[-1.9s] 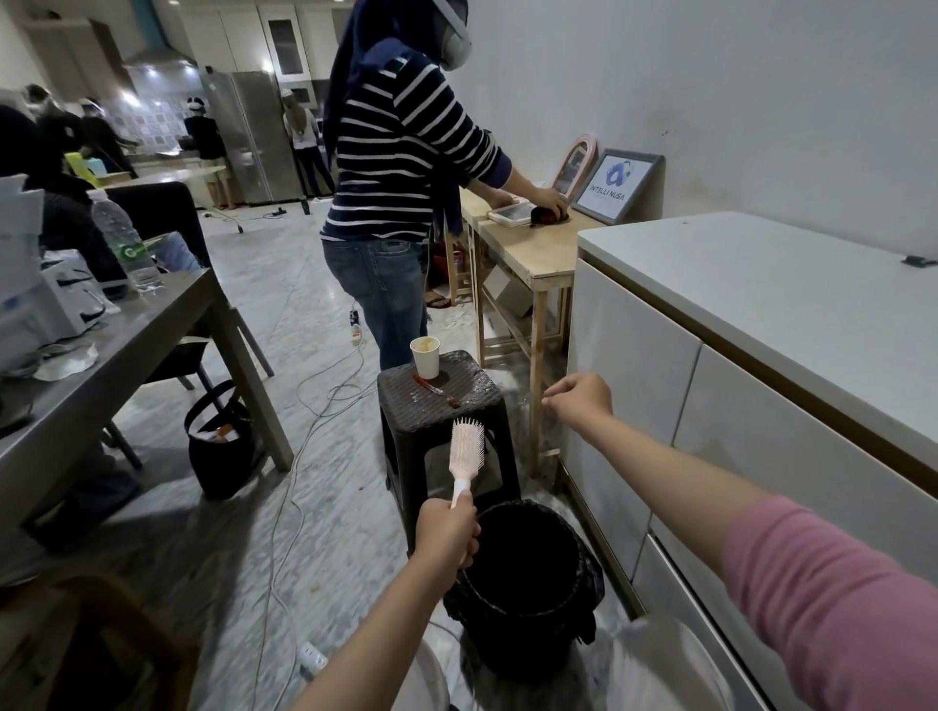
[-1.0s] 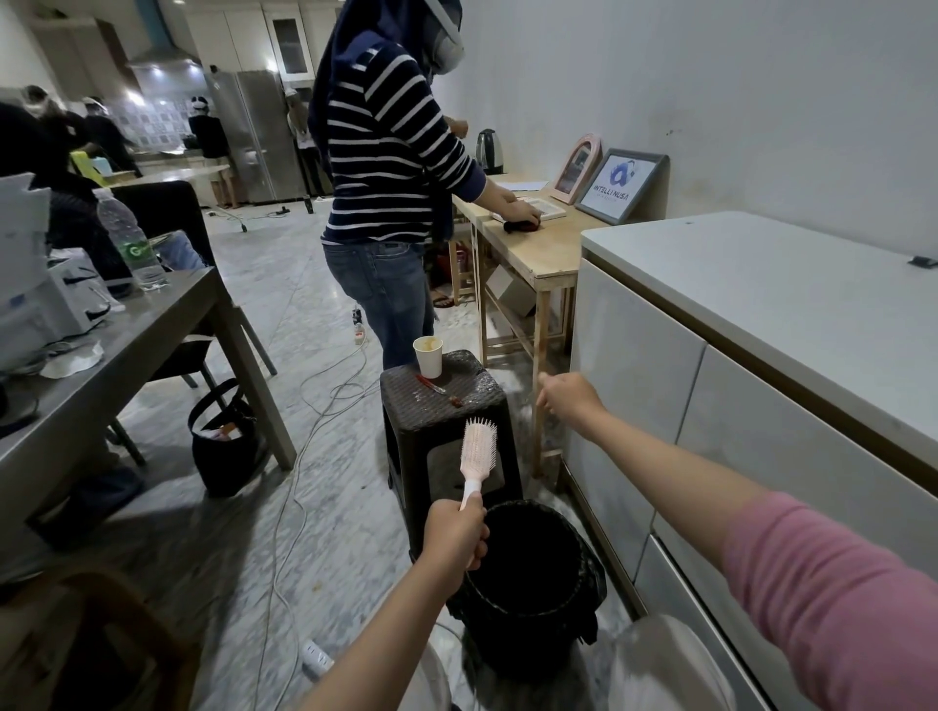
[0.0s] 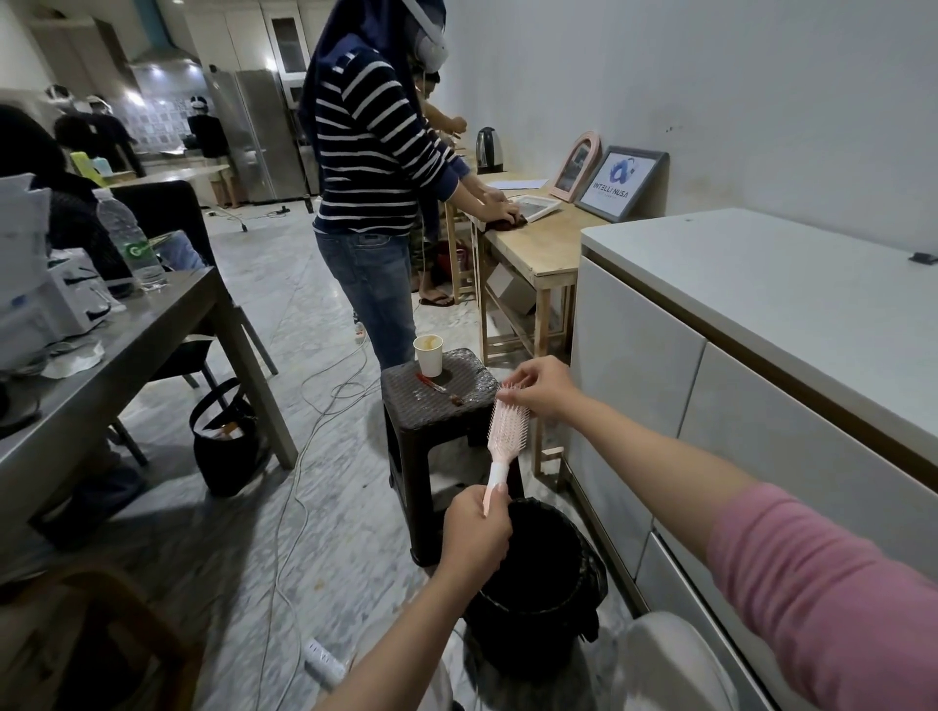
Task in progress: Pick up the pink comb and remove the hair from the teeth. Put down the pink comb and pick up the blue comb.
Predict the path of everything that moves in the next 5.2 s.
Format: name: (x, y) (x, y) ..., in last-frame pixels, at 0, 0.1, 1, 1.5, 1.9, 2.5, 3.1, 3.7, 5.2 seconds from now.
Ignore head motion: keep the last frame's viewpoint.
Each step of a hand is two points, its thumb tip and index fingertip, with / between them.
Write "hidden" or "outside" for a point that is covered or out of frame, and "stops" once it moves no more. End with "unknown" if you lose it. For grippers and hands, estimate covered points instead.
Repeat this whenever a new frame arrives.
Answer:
pink hairbrush: (501, 454) (502, 455) (502, 466) (514, 456) (521, 351) (689, 214) outside outside outside
light blue hairbrush: hidden hidden hidden hidden hidden outside outside outside (904, 250)
left hand: (501, 483)/(507, 508) (503, 484)/(507, 512) (503, 480)/(518, 498) (522, 477)/(510, 471) (526, 369)/(509, 362) (696, 239)/(676, 228) outside outside (923, 263)/(894, 259)
right hand: (495, 396)/(504, 391) (498, 391)/(509, 395) (504, 401)/(510, 405) (523, 409)/(529, 409) (533, 303)/(543, 309) (721, 169)/(740, 162) outside outside (934, 204)/(937, 208)

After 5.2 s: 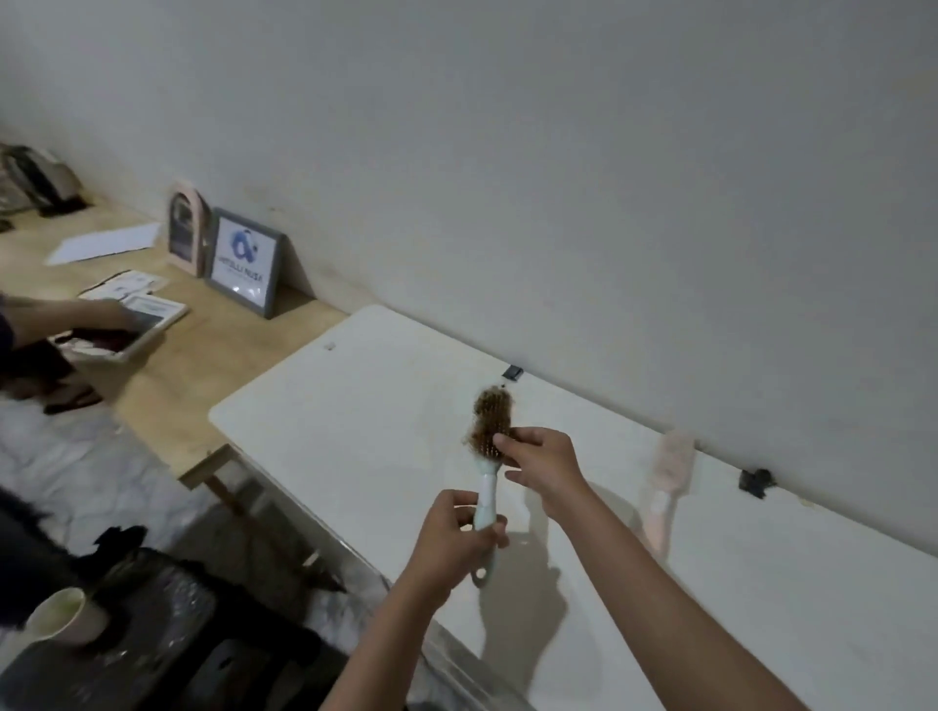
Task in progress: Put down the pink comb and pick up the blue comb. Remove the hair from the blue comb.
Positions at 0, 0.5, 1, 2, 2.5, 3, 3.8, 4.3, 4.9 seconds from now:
light blue hairbrush: (488, 476) (252, 647) outside outside outside outside outside outside outside
left hand: (500, 525)/(483, 508) outside/(253, 689) outside outside outside outside outside outside outside
right hand: (492, 438)/(496, 439) (253, 579)/(275, 567) outside/(191, 690) outside outside outside outside outside outside

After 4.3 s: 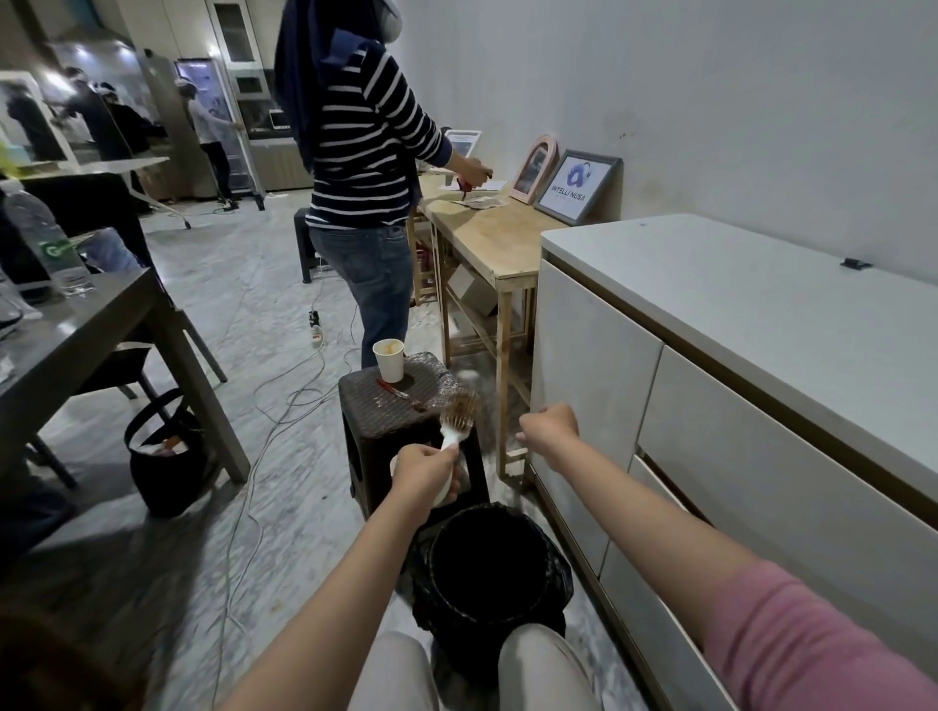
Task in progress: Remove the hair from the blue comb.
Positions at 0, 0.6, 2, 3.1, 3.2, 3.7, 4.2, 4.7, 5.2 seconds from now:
light blue hairbrush: (451, 438) (461, 435) (398, 419) (452, 437) (449, 439) (378, 453) (396, 430) (458, 430) (404, 445)
left hand: (453, 442)/(458, 469) (464, 439)/(468, 457) (407, 423)/(416, 447) (455, 440)/(463, 467) (451, 443)/(458, 467) (393, 463)/(395, 471) (403, 438)/(416, 457) (462, 434)/(469, 459) (411, 447)/(421, 463)
right hand: (526, 425)/(536, 417) (494, 418)/(493, 430) (532, 410)/(529, 414) (486, 418)/(483, 428) (492, 413)/(487, 424) (534, 380)/(526, 385) (524, 430)/(514, 421) (480, 416)/(479, 413) (510, 402)/(502, 412)

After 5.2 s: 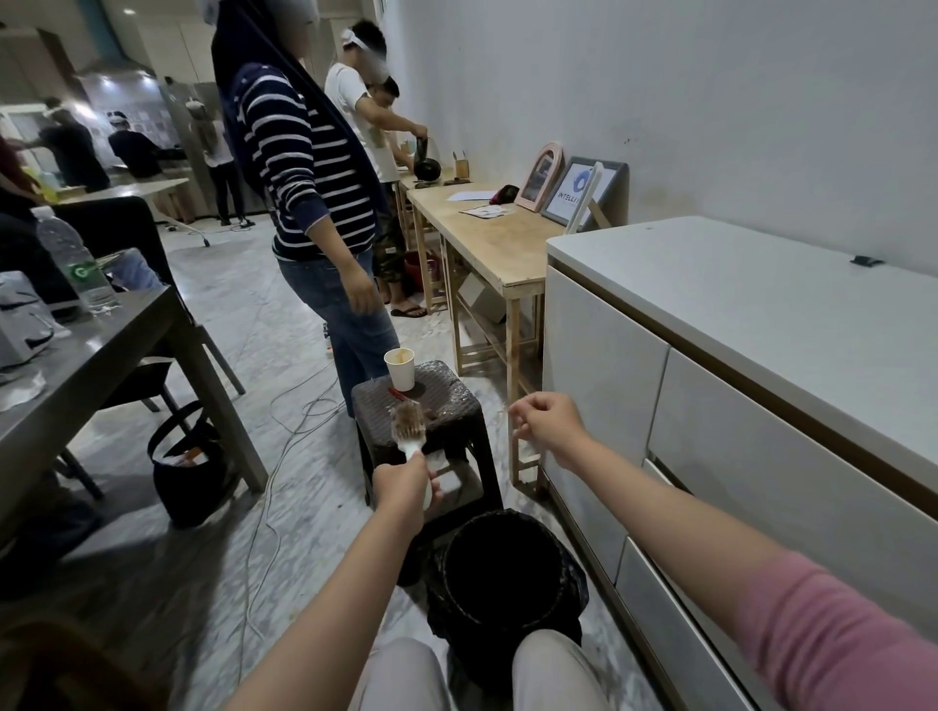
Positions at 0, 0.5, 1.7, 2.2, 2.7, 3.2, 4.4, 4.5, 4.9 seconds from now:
light blue hairbrush: (413, 452) (417, 454) (460, 450) (436, 436) (358, 445) (403, 446) (453, 451) (446, 451) (366, 474)
left hand: (421, 453)/(431, 469) (424, 460)/(433, 477) (463, 457)/(475, 478) (442, 445)/(451, 456) (375, 454)/(381, 463) (411, 456)/(423, 472) (454, 462)/(453, 477) (449, 459)/(452, 477) (376, 481)/(388, 496)
right hand: (517, 408)/(509, 418) (534, 440)/(509, 443) (473, 428)/(465, 421) (482, 426)/(476, 424) (545, 401)/(543, 395) (527, 443)/(509, 422) (500, 397)/(499, 401) (500, 396)/(500, 401) (548, 374)/(545, 379)

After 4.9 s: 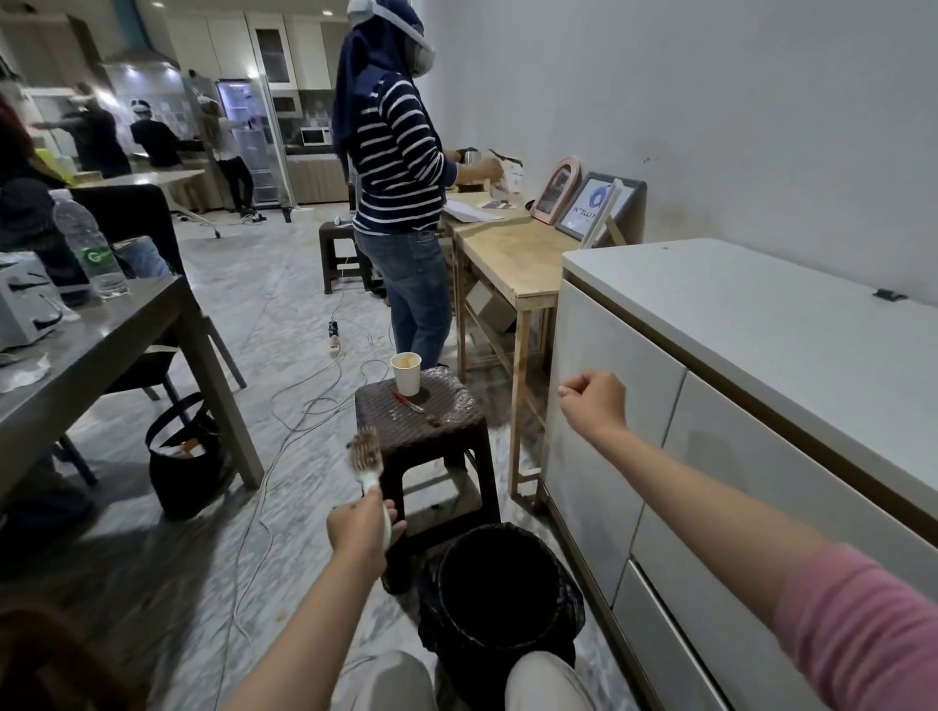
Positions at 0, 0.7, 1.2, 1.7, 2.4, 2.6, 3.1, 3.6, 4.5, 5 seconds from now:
light blue hairbrush: (371, 482) (420, 478) (449, 483) (460, 482) (437, 477) (420, 480) (397, 474) (431, 484) (465, 486) (452, 487)
left hand: (380, 489)/(391, 506) (424, 490)/(431, 507) (454, 491)/(457, 506) (468, 491)/(467, 507) (444, 482)/(453, 496) (426, 485)/(436, 496) (404, 485)/(412, 501) (434, 500)/(432, 511) (476, 508)/(464, 514) (459, 505)/(451, 512)
right hand: (562, 391)/(559, 396) (537, 446)/(526, 445) (520, 442)/(521, 433) (466, 474)/(461, 448) (483, 464)/(483, 469) (498, 471)/(500, 471) (556, 460)/(542, 462) (530, 473)/(517, 464) (482, 459)/(470, 450) (492, 489)/(480, 488)

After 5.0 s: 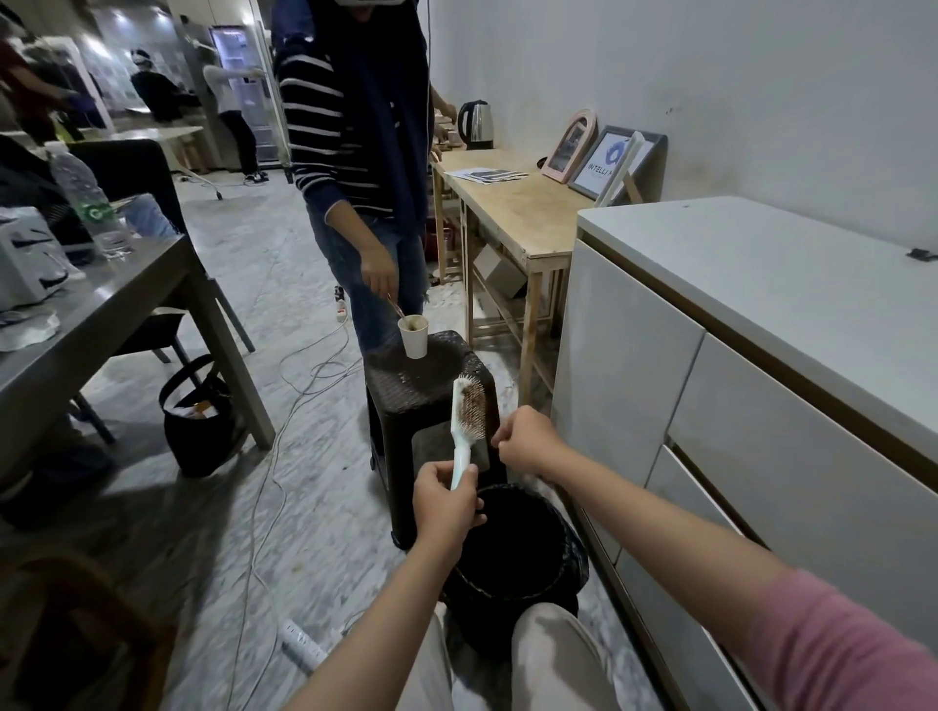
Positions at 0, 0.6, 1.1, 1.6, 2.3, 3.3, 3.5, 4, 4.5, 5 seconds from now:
light blue hairbrush: (463, 444) (459, 443) (361, 476) (426, 444) (474, 446) (484, 454) (469, 448) (401, 463) (430, 456) (471, 456)
left hand: (471, 462)/(462, 469) (464, 461)/(462, 469) (389, 489)/(377, 494) (438, 457)/(439, 467) (480, 468)/(474, 472) (485, 478)/(481, 486) (471, 470)/(472, 481) (410, 475)/(413, 486) (435, 473)/(435, 482) (475, 473)/(470, 482)
right hand: (503, 447)/(491, 446) (535, 408)/(532, 402) (574, 408)/(565, 399) (558, 439)/(554, 442) (522, 400)/(534, 396) (551, 398)/(547, 396) (563, 395)/(560, 391) (576, 400)/(570, 399) (554, 405)/(538, 403) (502, 398)/(504, 398)

